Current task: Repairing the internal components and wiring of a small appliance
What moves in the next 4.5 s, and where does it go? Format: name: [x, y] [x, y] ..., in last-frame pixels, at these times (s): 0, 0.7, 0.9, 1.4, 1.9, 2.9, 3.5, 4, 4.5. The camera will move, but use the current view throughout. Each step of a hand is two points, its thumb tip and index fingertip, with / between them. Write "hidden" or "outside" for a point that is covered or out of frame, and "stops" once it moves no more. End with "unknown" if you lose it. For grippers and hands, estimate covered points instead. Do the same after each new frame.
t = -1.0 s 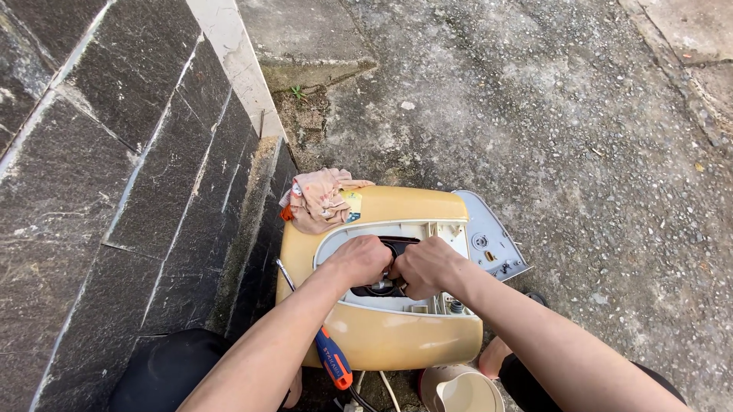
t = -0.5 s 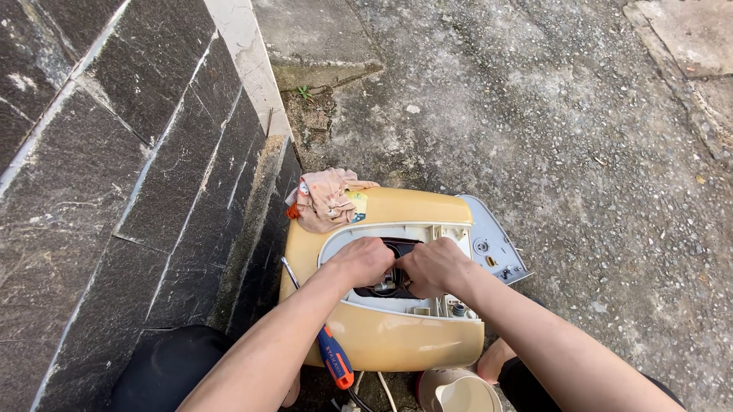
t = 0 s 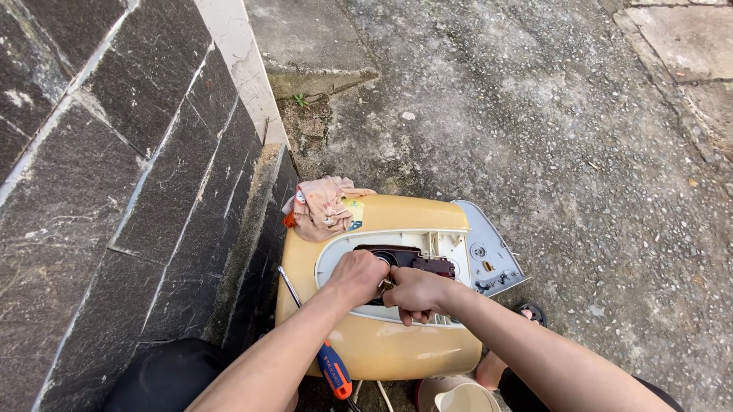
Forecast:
bundle of thin appliance wires: [385, 282] [379, 291] [375, 292] [371, 298] [371, 297] [375, 282] stops
left hand: [377, 283]/[371, 284] [374, 268]/[390, 275] [380, 260]/[400, 263] [389, 259]/[386, 264] [387, 261]/[383, 267] [367, 253]/[364, 256] [369, 267]/[366, 275] [364, 262]/[360, 262] [376, 255]/[365, 260]
right hand: [386, 308]/[389, 291] [381, 320]/[369, 306] [374, 324]/[368, 307] [373, 328]/[371, 313] [375, 326]/[376, 314] [392, 281]/[391, 274] [396, 274]/[394, 274] [396, 273]/[394, 272] [399, 275]/[401, 273]

